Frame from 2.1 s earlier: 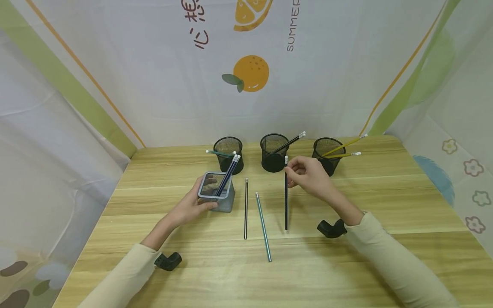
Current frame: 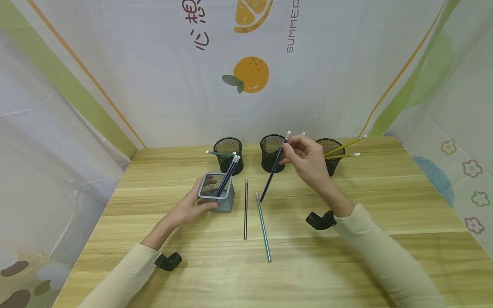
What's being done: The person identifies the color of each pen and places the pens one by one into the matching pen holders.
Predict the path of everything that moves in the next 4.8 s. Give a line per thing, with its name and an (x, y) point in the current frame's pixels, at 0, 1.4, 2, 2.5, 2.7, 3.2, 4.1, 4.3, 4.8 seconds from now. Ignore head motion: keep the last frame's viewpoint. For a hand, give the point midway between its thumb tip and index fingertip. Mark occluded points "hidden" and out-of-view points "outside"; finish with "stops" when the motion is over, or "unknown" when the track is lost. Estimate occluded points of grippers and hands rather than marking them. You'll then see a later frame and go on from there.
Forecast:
dark blue pencil: (275, 167) (244, 164) (229, 179) stops
right hand: (280, 147) (249, 150) (236, 167) (247, 188) (252, 192) (253, 206) (258, 215) stops

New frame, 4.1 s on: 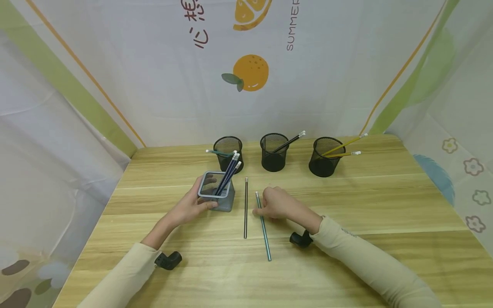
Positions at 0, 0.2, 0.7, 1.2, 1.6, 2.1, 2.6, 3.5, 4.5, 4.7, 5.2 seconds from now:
teal green pencil: (263, 226) (263, 226) (264, 226) (268, 225) (271, 222) (273, 217) (271, 203) (263, 147) (254, 135) (251, 136) (244, 144)
right hand: (258, 214) (258, 215) (258, 215) (262, 215) (263, 212) (263, 207) (264, 191) (262, 140) (256, 128) (253, 128) (246, 136)

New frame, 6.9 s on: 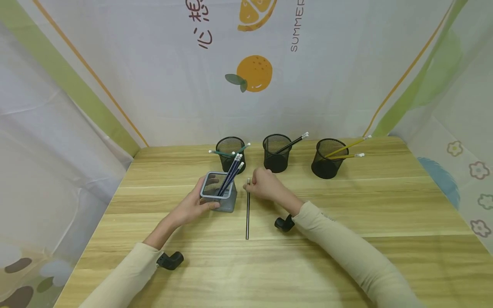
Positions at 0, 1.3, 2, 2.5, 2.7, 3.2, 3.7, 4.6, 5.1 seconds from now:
black pencil: (248, 209) (252, 210) (255, 208) (256, 205) (258, 203) (263, 202) (265, 201) (271, 198) (272, 197)
right hand: (248, 188) (246, 198) (249, 199) (251, 195) (252, 194) (255, 190) (257, 189) (262, 185) (264, 184)

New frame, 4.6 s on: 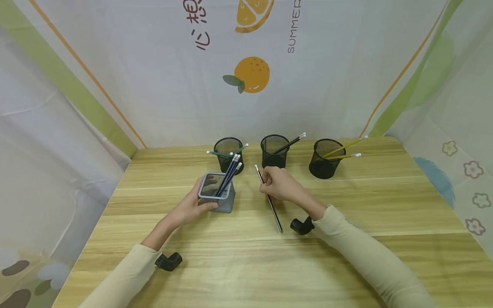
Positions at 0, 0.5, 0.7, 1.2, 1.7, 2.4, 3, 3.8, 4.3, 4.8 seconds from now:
black pencil: (269, 198) (270, 197) (270, 197) (275, 194) (280, 190) (287, 184) (295, 176) (298, 160) (297, 144) (296, 134)
right hand: (260, 186) (262, 184) (262, 184) (266, 181) (272, 178) (278, 173) (288, 166) (294, 151) (296, 136) (297, 127)

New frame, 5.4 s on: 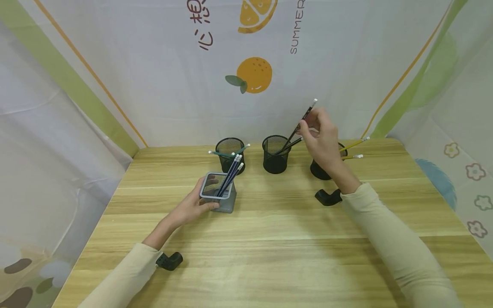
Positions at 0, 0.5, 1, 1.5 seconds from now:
black pencil: (299, 127) (293, 133) (291, 141) (291, 144)
right hand: (299, 121) (295, 126) (292, 133) (292, 136)

